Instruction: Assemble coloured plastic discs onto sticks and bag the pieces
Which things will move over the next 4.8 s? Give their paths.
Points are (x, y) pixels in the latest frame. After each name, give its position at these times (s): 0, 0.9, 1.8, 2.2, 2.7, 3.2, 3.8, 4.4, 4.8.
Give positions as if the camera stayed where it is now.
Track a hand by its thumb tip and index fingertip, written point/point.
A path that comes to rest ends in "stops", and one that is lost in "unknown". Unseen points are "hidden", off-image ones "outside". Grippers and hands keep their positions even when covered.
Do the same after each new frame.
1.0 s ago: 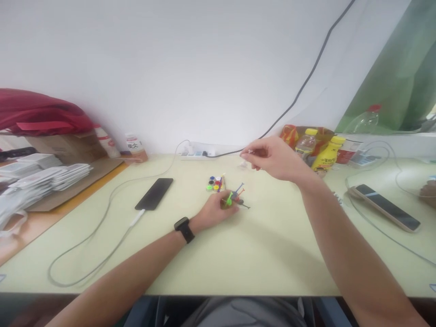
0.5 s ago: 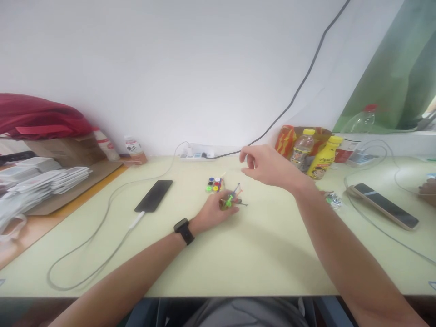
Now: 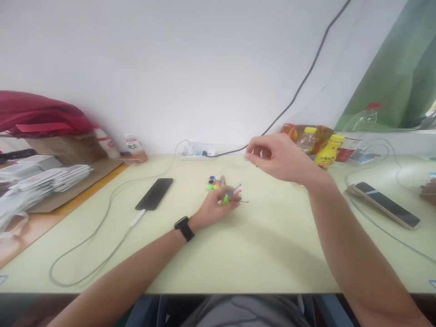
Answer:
clear plastic bag of coloured disc-and-stick pieces: (234, 193) (235, 197) (235, 198) (235, 199) (235, 199) (235, 198) (236, 199) (237, 203) (238, 207)
left hand: (239, 205)/(239, 198) (243, 204)/(241, 200) (242, 205)/(240, 199) (244, 208)/(241, 204) (244, 208)/(240, 204) (243, 206)/(241, 201) (243, 204)/(242, 203) (245, 204)/(248, 200) (239, 194)/(240, 191)
right hand: (250, 157)/(252, 162) (244, 182)/(250, 183) (257, 182)/(255, 183) (251, 189)/(251, 187) (251, 183)/(250, 179) (255, 179)/(252, 176) (254, 187)/(252, 185) (248, 193)/(240, 164) (253, 192)/(249, 190)

